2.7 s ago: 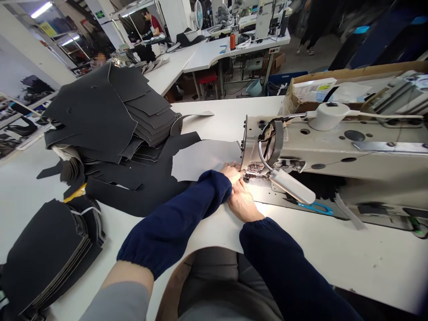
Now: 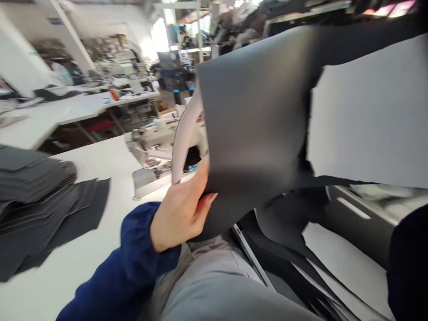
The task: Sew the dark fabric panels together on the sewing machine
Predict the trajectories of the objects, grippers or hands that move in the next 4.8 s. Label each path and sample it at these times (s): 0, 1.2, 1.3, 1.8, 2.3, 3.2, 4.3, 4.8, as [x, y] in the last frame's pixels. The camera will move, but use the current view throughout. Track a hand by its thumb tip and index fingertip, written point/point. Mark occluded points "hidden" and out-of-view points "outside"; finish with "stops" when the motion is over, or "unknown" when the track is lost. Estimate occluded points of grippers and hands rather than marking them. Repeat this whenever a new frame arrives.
large dark fabric panel: outside outside outside outside outside [4, 241] [36, 219] [37, 220]
small grey-backed fabric panel: outside outside outside outside outside [117, 224] [130, 216] [130, 215]
left hand: [211, 193]/[213, 155] outside outside outside unknown

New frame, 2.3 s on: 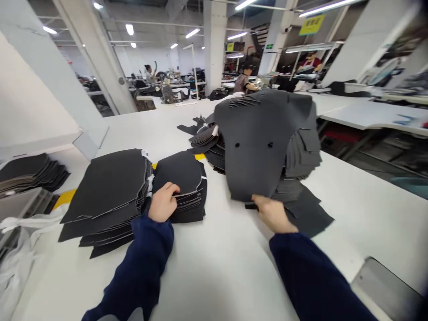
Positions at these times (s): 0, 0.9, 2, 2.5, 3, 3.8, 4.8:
large dark fabric panel: [254, 143] [296, 245] [335, 267] [332, 266] [326, 257] [336, 250] [338, 239]
small grey-backed fabric panel: [177, 174] outside outside outside outside [365, 318] [370, 306]
left hand: [168, 199]/[178, 194] outside outside outside outside outside unknown
right hand: [267, 206]/[255, 200] outside outside outside outside outside outside

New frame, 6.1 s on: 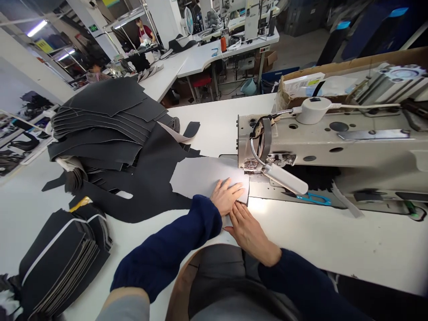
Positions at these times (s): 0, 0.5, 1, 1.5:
small grey-backed fabric panel: [209, 180] [208, 175] [209, 168] [208, 162]
left hand: [234, 198]/[244, 190] [235, 193]/[238, 193] [239, 183]/[240, 183] [239, 175]/[240, 174]
right hand: [224, 225]/[228, 208] [223, 214]/[226, 198] [226, 201]/[227, 189] [226, 190]/[227, 180]

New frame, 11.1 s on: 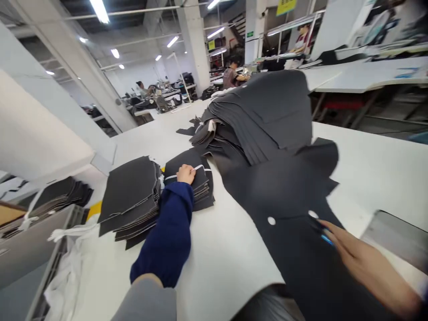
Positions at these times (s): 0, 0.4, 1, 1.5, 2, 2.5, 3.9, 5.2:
large dark fabric panel: [291, 214] [291, 214] [291, 214] [291, 214] [291, 214] [291, 214] [284, 213] [284, 202]
small grey-backed fabric panel: [186, 168] [186, 168] [186, 168] [186, 168] [186, 168] [186, 168] [193, 172] [338, 283]
blue thread snips: [322, 234] [208, 169] [205, 170] [205, 169] [214, 174] [212, 171] outside outside
white tie strip: [187, 171] [184, 172] [185, 174] [183, 172] [185, 175] [181, 177] [173, 176] [173, 176]
left hand: [194, 171]/[194, 172] [193, 169]/[194, 172] [193, 170]/[193, 173] [186, 167]/[188, 171] [197, 169]/[198, 166] [198, 169]/[199, 166] [199, 179]/[201, 179] outside
right hand: [304, 223]/[297, 212] [208, 171]/[211, 169] [204, 169]/[208, 171] [205, 170]/[208, 172] [215, 174]/[218, 174] [209, 169]/[213, 169] outside outside

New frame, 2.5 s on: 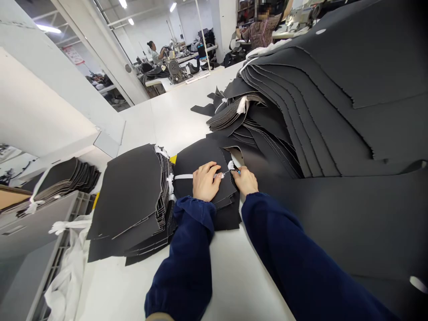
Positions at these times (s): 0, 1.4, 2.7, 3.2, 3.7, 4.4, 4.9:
large dark fabric panel: [368, 227] [324, 238] [312, 217] [304, 212] [291, 205] [293, 203] [309, 212]
small grey-backed fabric panel: [201, 167] [218, 186] outside outside outside outside outside
white tie strip: [195, 177] [185, 173] stops
left hand: [219, 173]/[221, 167] [225, 204]/[227, 200] unknown
right hand: [234, 171]/[239, 171] outside unknown

